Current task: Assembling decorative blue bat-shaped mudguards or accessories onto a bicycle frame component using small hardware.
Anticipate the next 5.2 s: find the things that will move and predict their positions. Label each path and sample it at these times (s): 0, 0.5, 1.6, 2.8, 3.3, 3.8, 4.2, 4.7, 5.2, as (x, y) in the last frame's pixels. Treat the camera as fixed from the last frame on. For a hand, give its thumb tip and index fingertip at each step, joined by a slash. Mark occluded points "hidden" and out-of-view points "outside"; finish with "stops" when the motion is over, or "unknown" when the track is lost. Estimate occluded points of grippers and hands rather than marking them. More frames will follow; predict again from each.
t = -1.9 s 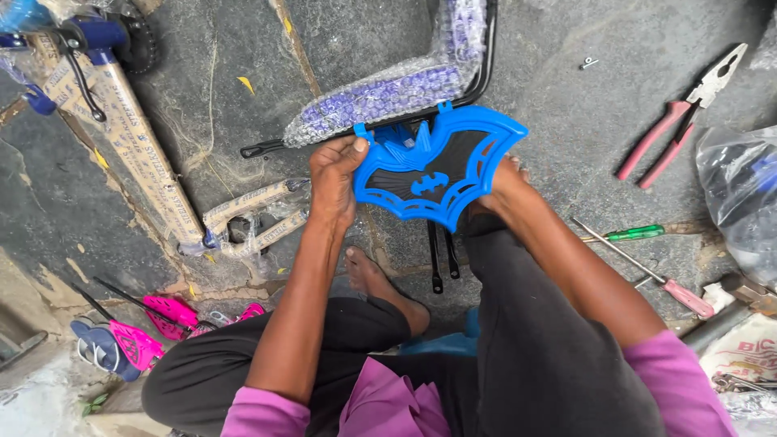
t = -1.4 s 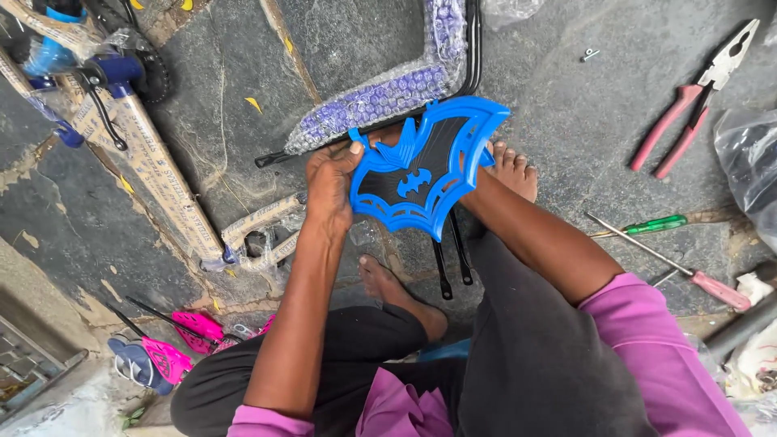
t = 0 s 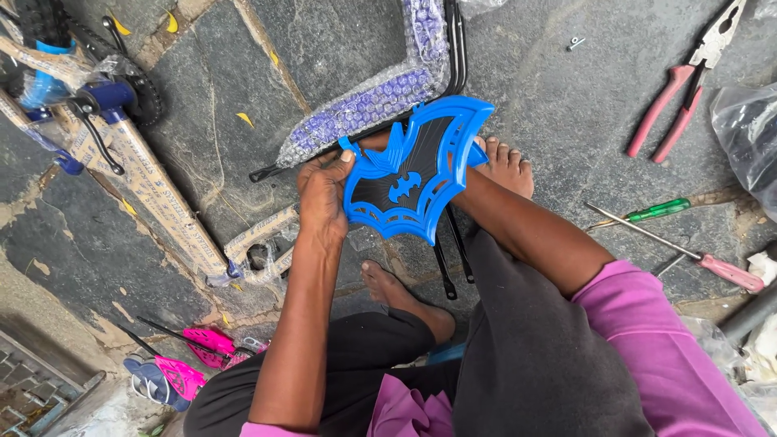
blue bat-shaped guard: (413, 172) (410, 169) (415, 173) (386, 170) (381, 171) (388, 158) (375, 177) (376, 167) (378, 184)
black carrier with bubble-wrapped seat: (386, 100) (383, 95) (384, 99) (361, 101) (338, 101) (353, 87) (310, 115) (327, 103) (339, 98)
left hand: (349, 153)/(352, 146) (349, 152)/(348, 145) (344, 150)/(354, 148) (329, 152)/(332, 143) (314, 157)/(314, 153) (230, 189)/(229, 189) (349, 138)/(331, 119) (372, 148)/(340, 124) (385, 168)/(349, 159)
right hand: (374, 150)/(360, 153) (380, 146)/(363, 147) (438, 176)/(428, 173) (442, 129)/(435, 130) outside unknown

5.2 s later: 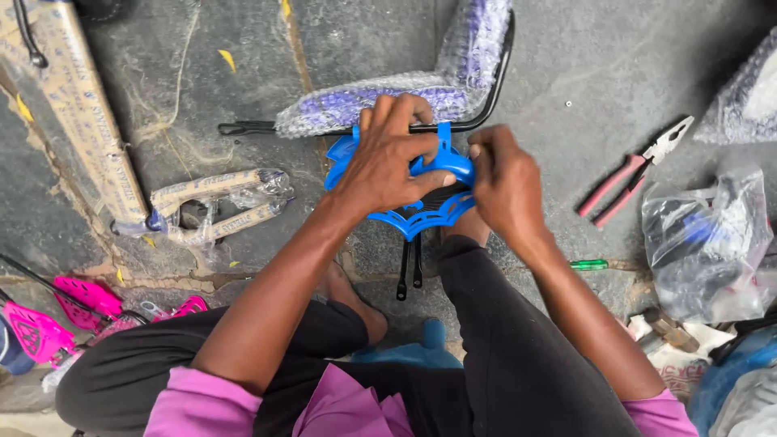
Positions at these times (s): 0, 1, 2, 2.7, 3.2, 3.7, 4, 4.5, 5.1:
left hand: (451, 187)/(418, 168) (445, 144)/(432, 140) (456, 149)/(442, 163) (465, 146)/(452, 158) (465, 149)/(453, 157) (456, 139)/(459, 152) (446, 134)/(449, 142) (446, 134)/(452, 145) (452, 139)/(454, 151)
right hand: (480, 144)/(482, 139) (459, 127)/(455, 116) (462, 140)/(458, 137) (464, 149)/(457, 142) (461, 137)/(468, 149) (455, 132)/(456, 142) (454, 126)/(458, 138) (454, 126)/(454, 139) (463, 134)/(461, 126)

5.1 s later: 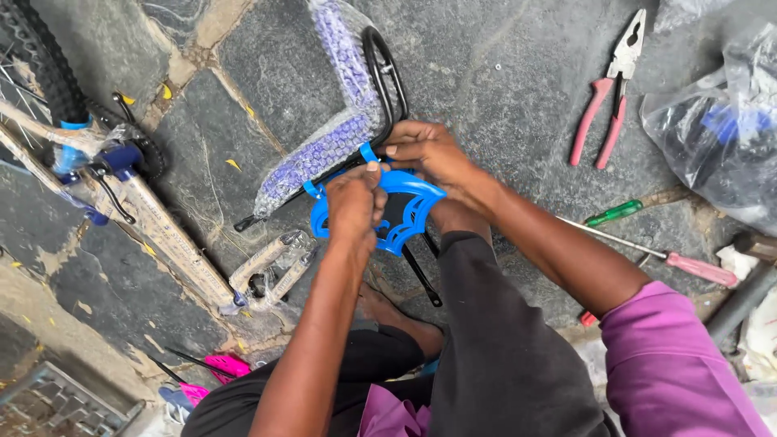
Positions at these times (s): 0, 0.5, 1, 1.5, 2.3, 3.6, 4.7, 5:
blue bat-shaped guard: (386, 210) (390, 216) (383, 207) (390, 208) (383, 205) (399, 213) stops
black carrier with bubble-wrapped seat: (338, 143) (351, 138) (339, 141) (344, 143) (326, 149) (355, 143) stops
right hand: (388, 150)/(383, 144) (389, 145)/(384, 137) (381, 154)/(378, 153) (391, 149)/(382, 155) (499, 72)/(499, 59) (395, 162)/(389, 160) (394, 154)/(385, 164) (399, 150)/(390, 163)

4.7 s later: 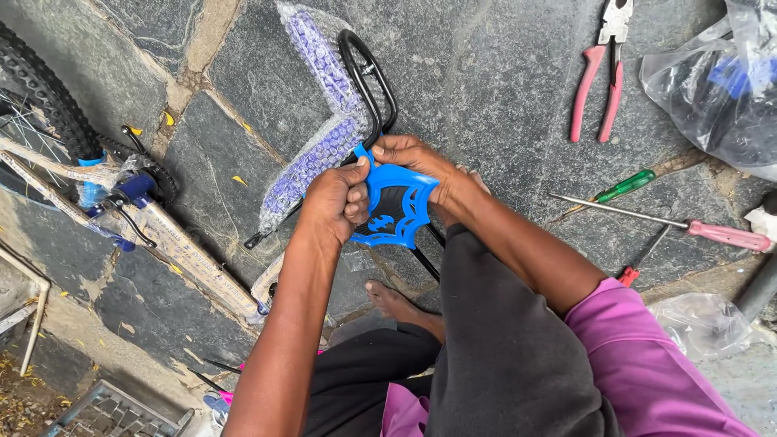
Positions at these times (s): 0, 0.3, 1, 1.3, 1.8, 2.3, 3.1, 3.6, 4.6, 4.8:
blue bat-shaped guard: (388, 209) (388, 208) (391, 206) (393, 206) (392, 207) (389, 208) (390, 206) (366, 225) stops
black carrier with bubble-wrapped seat: (330, 146) (329, 143) (335, 141) (338, 140) (335, 140) (332, 142) (329, 142) (312, 171) stops
pink-handled pliers: (605, 59) (605, 59) (605, 59) (605, 59) (605, 59) (605, 59) (605, 59) (605, 59) (487, 108) (411, 146)
red-handled screwdriver: (635, 268) (635, 268) (635, 268) (635, 268) (635, 268) (635, 268) (635, 268) (635, 268) (486, 156) (460, 137)
left hand: (365, 158)/(363, 171) (364, 157)/(367, 168) (368, 156)/(365, 173) (372, 155)/(372, 171) (370, 156)/(374, 172) (366, 155)/(367, 173) (362, 153)/(364, 173) (278, 193)/(280, 192) (332, 284)/(306, 269) (306, 335)/(299, 317)
right hand: (376, 146)/(369, 157) (381, 141)/(374, 156) (382, 147)/(377, 157) (386, 144)/(381, 157) (381, 145)/(372, 142) (377, 144)/(369, 142) (373, 152)/(367, 138) (463, 171)/(465, 165) (521, 44)/(565, 19) (461, 47)/(479, 44)

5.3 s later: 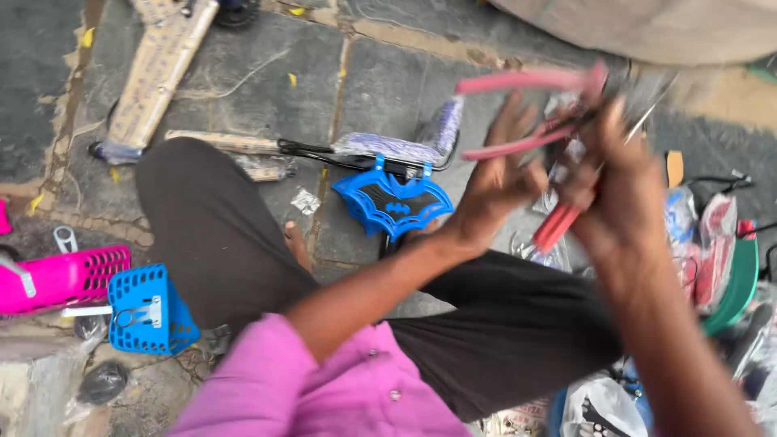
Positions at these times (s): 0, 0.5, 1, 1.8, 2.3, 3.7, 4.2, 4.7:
blue bat-shaped guard: (395, 203) (395, 203) (426, 185) (437, 190) (439, 188) (374, 141) (425, 147) (427, 151)
black carrier with bubble-wrapped seat: (401, 148) (401, 148) (401, 148) (413, 117) (420, 118) (402, 95) (434, 99) (423, 102)
pink-handled pliers: (559, 109) (296, 64) (329, 140) (357, 144) (368, 149) (312, 148) (367, 156) (384, 172)
red-handled screwdriver: (580, 194) (442, 206) (401, 157) (432, 168) (437, 162) (366, 149) (410, 175) (403, 156)
left hand: (528, 183)/(514, 96) (301, 48)/(303, 48) (334, 139)/(349, 145) (355, 143)/(359, 152) (362, 152)/(387, 163) (378, 181)/(376, 183) (391, 167)/(393, 181) (411, 203)/(423, 187)
right hand: (617, 106)/(584, 101) (456, 163)/(458, 163) (410, 177)/(433, 142) (443, 160)/(445, 168) (449, 156)/(446, 163) (417, 111)/(415, 123) (418, 175)/(430, 140) (427, 183)/(439, 152)

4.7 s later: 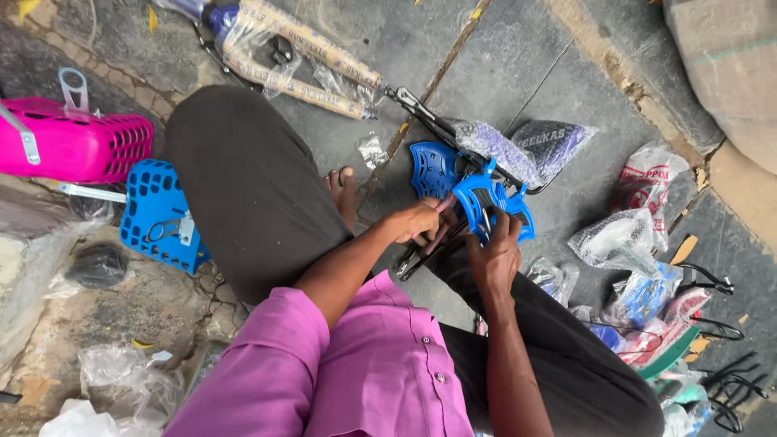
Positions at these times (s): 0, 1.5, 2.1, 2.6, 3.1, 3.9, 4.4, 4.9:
red-handled screwdriver: (492, 233) (517, 184) (522, 183) (522, 182) (521, 184) (513, 178) (542, 184) (546, 189)
left hand: (436, 235)/(451, 220) (441, 225)/(447, 217) (442, 225)/(448, 218) (445, 223)/(449, 218) (446, 224)/(451, 219) (447, 216)/(448, 212) (444, 217)/(444, 206) (433, 232)/(450, 217)
right hand: (472, 234)/(497, 207) (526, 192)/(536, 180) (530, 191)/(536, 179) (531, 191)/(536, 177) (528, 194)/(534, 180) (514, 183)/(536, 201) (545, 190)/(536, 188) (541, 196)/(556, 189)

